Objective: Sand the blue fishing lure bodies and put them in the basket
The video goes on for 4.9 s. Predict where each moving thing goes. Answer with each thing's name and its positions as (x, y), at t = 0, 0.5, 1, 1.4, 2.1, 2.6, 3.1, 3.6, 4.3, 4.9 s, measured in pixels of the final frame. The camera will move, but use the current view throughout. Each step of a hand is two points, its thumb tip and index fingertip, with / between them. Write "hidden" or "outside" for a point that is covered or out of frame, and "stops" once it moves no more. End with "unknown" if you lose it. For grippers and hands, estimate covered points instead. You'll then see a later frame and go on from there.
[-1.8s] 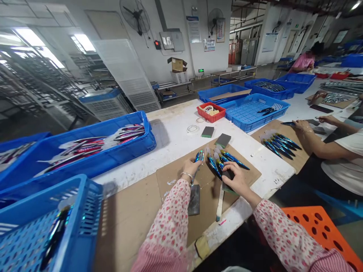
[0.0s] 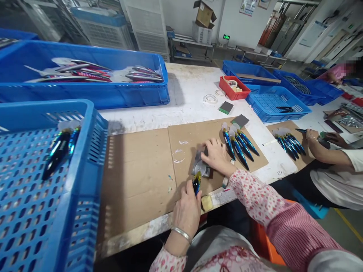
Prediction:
gray and green sanding sponge: (207, 156) (206, 168) (214, 151) (215, 146) stops
white-handled scraper knife: (226, 179) (226, 179) (226, 179) (226, 179) (234, 166) (224, 170) (222, 168) (222, 168) stops
right hand: (203, 158)/(203, 153) (202, 160)/(202, 155) (207, 146)/(210, 143) (230, 165)/(225, 164) (225, 163)/(226, 166) (213, 169)/(213, 173) (208, 171)/(209, 172) (208, 169)/(208, 171) stops

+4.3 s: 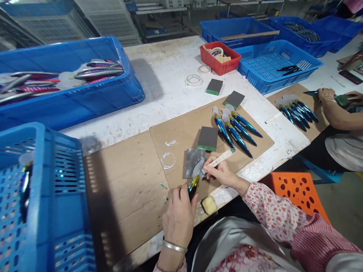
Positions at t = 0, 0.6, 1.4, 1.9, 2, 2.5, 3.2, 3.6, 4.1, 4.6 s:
white-handled scraper knife: (218, 160) (218, 159) (218, 159) (218, 160) (218, 160) (218, 160) (218, 160) (234, 163) (241, 169) (233, 157)
right hand: (203, 167)/(205, 169) (202, 167)/(204, 169) (203, 168)/(205, 169) (202, 168)/(204, 169) (201, 169)/(204, 170) (201, 167)/(204, 169) (202, 168)/(204, 169) (215, 163)/(212, 162) (226, 148)/(220, 143) (205, 158)/(197, 141)

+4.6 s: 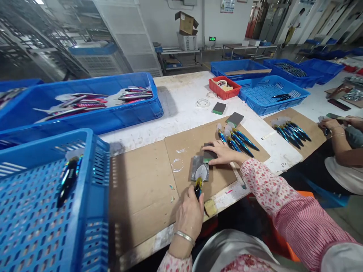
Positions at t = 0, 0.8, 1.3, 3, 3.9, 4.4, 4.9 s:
metallic blue fishing lure with clear lip: (198, 190) (200, 190) (199, 189) (196, 190) (197, 192) (194, 192) (191, 191)
gray and green sanding sponge: (209, 153) (209, 171) (206, 156) (204, 172) (206, 160) (203, 158) (212, 155)
right hand: (209, 165)/(202, 150) (203, 167)/(202, 164) (202, 164)/(202, 161) (196, 173)/(197, 168) (202, 163)/(202, 160) (194, 167)/(197, 160) (206, 154)/(207, 151)

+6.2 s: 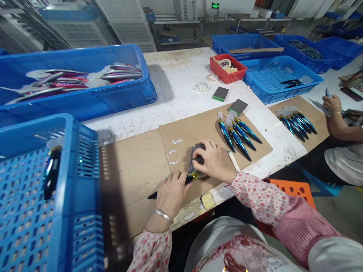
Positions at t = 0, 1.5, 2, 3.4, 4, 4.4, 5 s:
metallic blue fishing lure with clear lip: (188, 179) (188, 179) (190, 179) (190, 177) (190, 176) (187, 171) (197, 177)
gray and green sanding sponge: (199, 157) (200, 156) (207, 153) (201, 145) (198, 147) (204, 138) (211, 146)
left hand: (189, 183)/(187, 178) (190, 182)/(186, 177) (190, 183)/(187, 178) (190, 180)/(187, 174) (191, 181)/(187, 176) (186, 179)/(182, 165) (196, 187)/(195, 168)
right hand: (198, 160)/(198, 157) (197, 159)/(197, 156) (197, 159)/(198, 156) (195, 149)/(195, 146) (195, 150)/(194, 147) (199, 138)/(199, 135) (205, 151)/(205, 149)

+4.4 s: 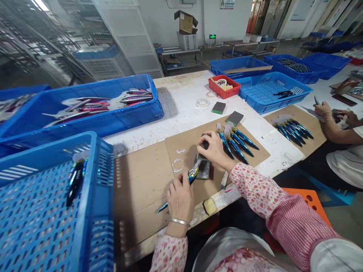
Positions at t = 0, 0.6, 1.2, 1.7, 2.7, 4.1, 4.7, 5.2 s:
metallic blue fishing lure with clear lip: (190, 178) (200, 183) (202, 178) (203, 179) (203, 179) (200, 179) (196, 175) (197, 176)
gray and green sanding sponge: (204, 147) (211, 154) (209, 146) (209, 160) (206, 156) (212, 150) (214, 153) (209, 152)
left hand: (189, 185)/(185, 172) (198, 193)/(197, 174) (200, 191)/(198, 174) (200, 191)/(199, 175) (195, 188)/(197, 177) (200, 191)/(197, 173) (193, 183)/(193, 174) (192, 182)/(193, 176)
right hand: (200, 147)/(200, 144) (206, 159)/(206, 156) (205, 154)/(206, 152) (204, 159)/(204, 156) (200, 157)/(201, 154) (208, 155)/(208, 153) (209, 156)/(209, 153) (203, 159)/(203, 156)

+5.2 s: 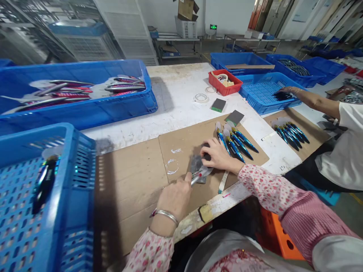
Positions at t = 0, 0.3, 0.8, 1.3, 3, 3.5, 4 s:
gray and green sanding sponge: (207, 154) (210, 154) (193, 155) (202, 154) (204, 146) (196, 156) (201, 149)
right hand: (200, 161)/(200, 158) (200, 161)/(199, 157) (195, 161)/(195, 157) (198, 159)/(197, 156) (199, 150)/(201, 145) (191, 162)/(194, 156) (194, 156)/(199, 148)

